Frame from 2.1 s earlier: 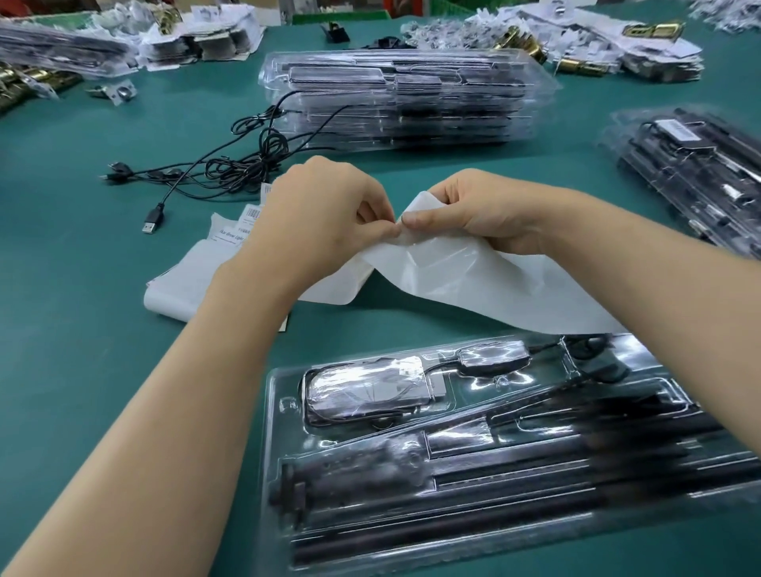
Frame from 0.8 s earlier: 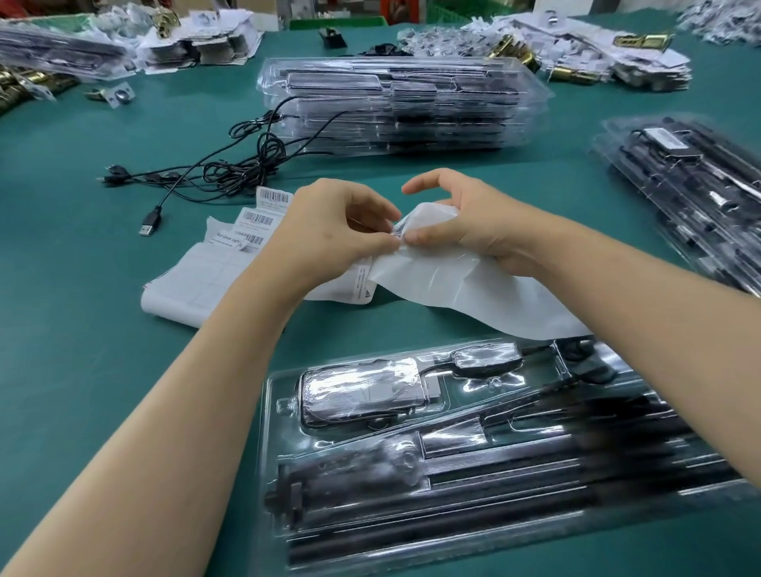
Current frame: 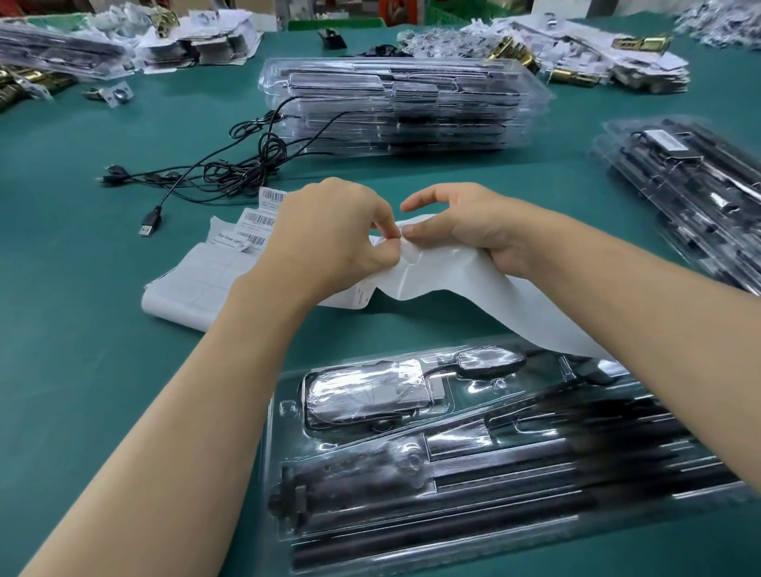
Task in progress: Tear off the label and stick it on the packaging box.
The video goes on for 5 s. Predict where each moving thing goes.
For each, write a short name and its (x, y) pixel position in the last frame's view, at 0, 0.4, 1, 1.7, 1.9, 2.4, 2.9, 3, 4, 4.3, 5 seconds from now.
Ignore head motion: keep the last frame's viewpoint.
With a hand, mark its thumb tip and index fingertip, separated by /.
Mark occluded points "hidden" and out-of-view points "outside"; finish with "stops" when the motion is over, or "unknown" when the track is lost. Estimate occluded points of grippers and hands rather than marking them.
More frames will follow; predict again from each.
white label backing strip: (430, 264) (428, 269) (437, 267) (420, 264) (420, 266) (417, 268) (427, 254) (432, 256) (504, 273) stops
small barcode label: hidden hidden (407, 218) (387, 227) (383, 228) (378, 231) (363, 192) (388, 177) (650, 301) (656, 335) (650, 342)
left hand: (404, 238)/(395, 235) (398, 239)/(397, 235) (402, 217)/(403, 211) (398, 202)/(399, 208) (393, 204)/(397, 214) (376, 213)/(355, 238) (346, 175)/(352, 188) (377, 164)/(378, 174) (588, 309)/(567, 315) (639, 295)/(605, 264) (605, 317)/(601, 335)
right hand: (400, 234)/(401, 212) (405, 232)/(404, 208) (422, 216)/(413, 227) (398, 211)/(400, 214) (401, 215)/(398, 217) (397, 215)/(398, 224) (425, 217)/(439, 226) (426, 210)/(442, 210) (631, 331)/(630, 363) (644, 328)/(649, 353) (637, 316)/(650, 346)

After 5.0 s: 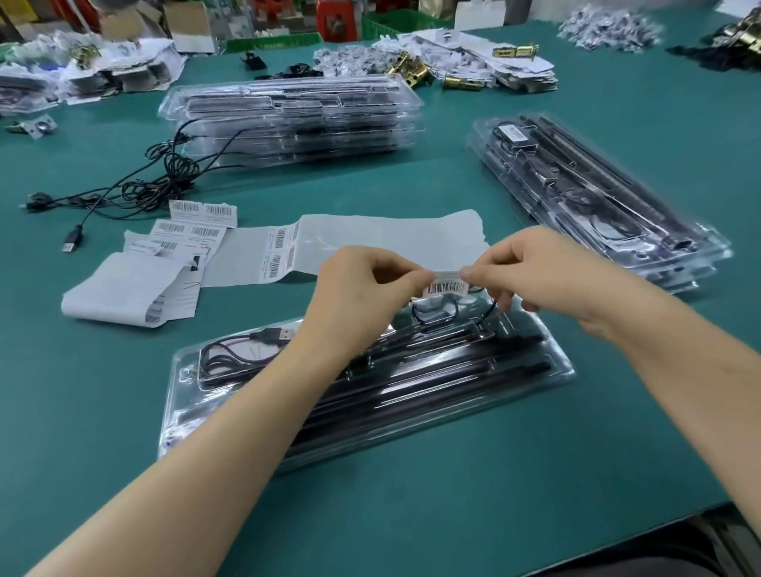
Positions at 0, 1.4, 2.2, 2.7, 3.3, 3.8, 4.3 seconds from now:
small barcode label: (446, 285) (445, 302) (442, 305) (452, 300) stops
left hand: (428, 273)/(428, 287) (431, 296)/(425, 288) (423, 298)/(417, 290) (431, 327)/(448, 307) (455, 354)/(462, 316) (451, 345)/(453, 303) (444, 332)/(443, 291)
right hand: (455, 270)/(469, 293) (446, 288)/(475, 298) (444, 290)/(479, 262) (467, 340)/(454, 296) (481, 343)/(472, 311) (486, 337)/(479, 304) (487, 298)/(485, 287)

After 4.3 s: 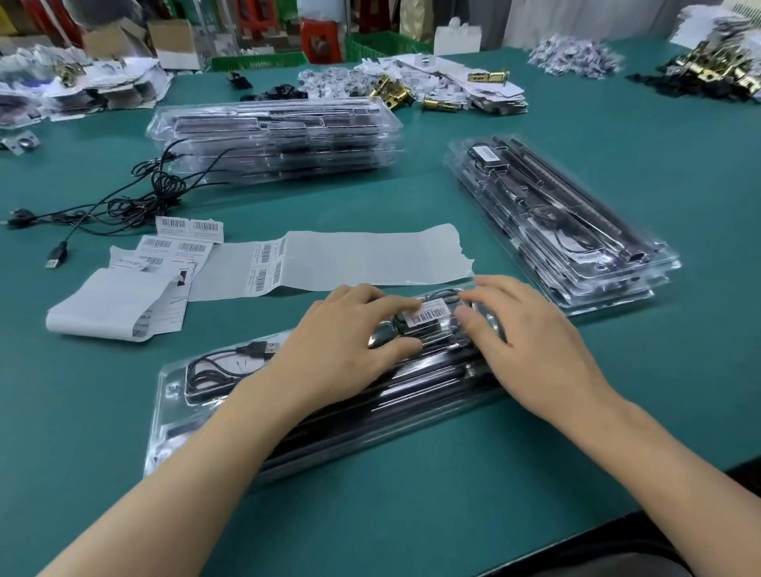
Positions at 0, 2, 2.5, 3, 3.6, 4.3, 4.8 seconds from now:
small barcode label: (427, 313) (421, 119) hidden hidden hidden hidden hidden
clear plastic package with black parts: (357, 399) (372, 268) (439, 244) (499, 222) (599, 178) outside (528, 223)
left hand: (422, 340)/(422, 301) (411, 154)/(386, 108) unknown
right hand: (461, 307)/(460, 297) (484, 250)/(479, 252) unknown

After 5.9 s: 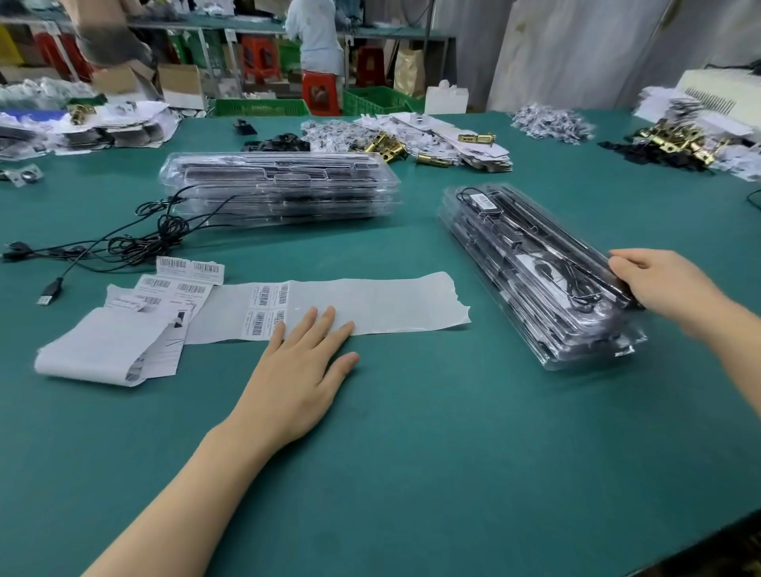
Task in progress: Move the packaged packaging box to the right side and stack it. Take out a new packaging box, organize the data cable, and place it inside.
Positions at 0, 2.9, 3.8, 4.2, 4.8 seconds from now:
clear plastic package with black parts: (541, 250) (521, 251) stops
clear plastic package with black parts: (279, 170) hidden (336, 333) stops
black USB cable: hidden hidden (209, 467) (211, 471) (177, 462)

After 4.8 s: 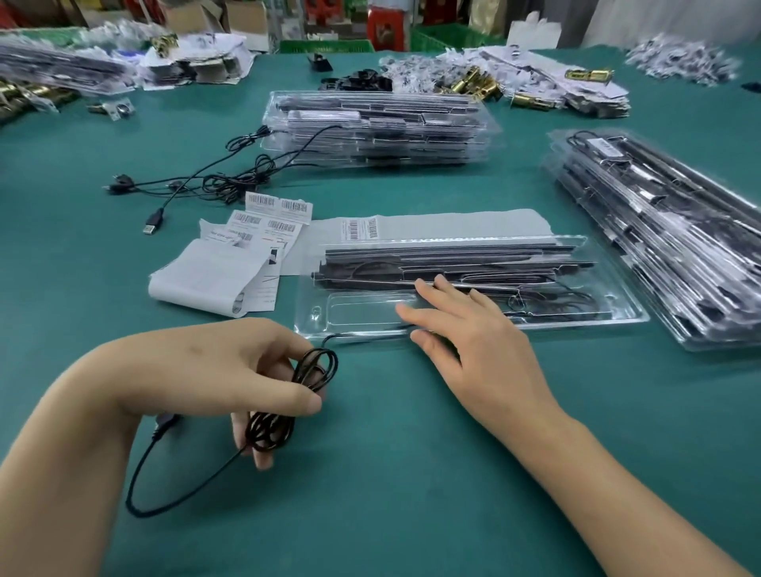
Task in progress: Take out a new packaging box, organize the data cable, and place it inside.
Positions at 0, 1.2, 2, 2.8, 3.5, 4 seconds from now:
black USB cable: (291, 399) (401, 354) (380, 335) (364, 329) (369, 321) (387, 323)
left hand: (316, 402)/(308, 405) (398, 378)/(398, 364) (364, 348)/(374, 326) (374, 337)/(386, 326) (298, 367)/(319, 279) (390, 319)/(371, 311)
right hand: (416, 331)/(397, 308) (415, 344)/(397, 312) (385, 337)/(383, 325) (391, 329)/(387, 328) (395, 314)/(397, 326) (397, 313)/(396, 323)

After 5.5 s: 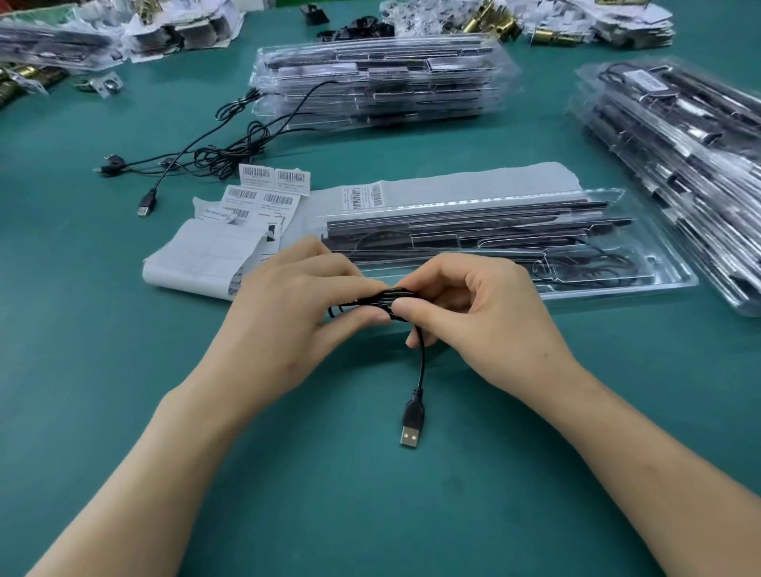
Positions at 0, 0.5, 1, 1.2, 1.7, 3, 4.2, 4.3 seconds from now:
black USB cable: (380, 302) (374, 293) (376, 302) (370, 303) (370, 305) (363, 286) stops
left hand: (384, 308)/(387, 291) (378, 297)/(386, 290) (392, 310)/(399, 295) (381, 310)/(389, 292) (362, 316)/(389, 288) (358, 300)/(359, 278) (363, 308)/(373, 274) (357, 311)/(369, 272)
right hand: (400, 305)/(399, 298) (415, 370)/(411, 351) (399, 295)/(394, 280) (381, 323)/(382, 314) (380, 326)/(384, 293) (379, 308)/(373, 328) (382, 295)/(370, 306) (380, 292)/(368, 305)

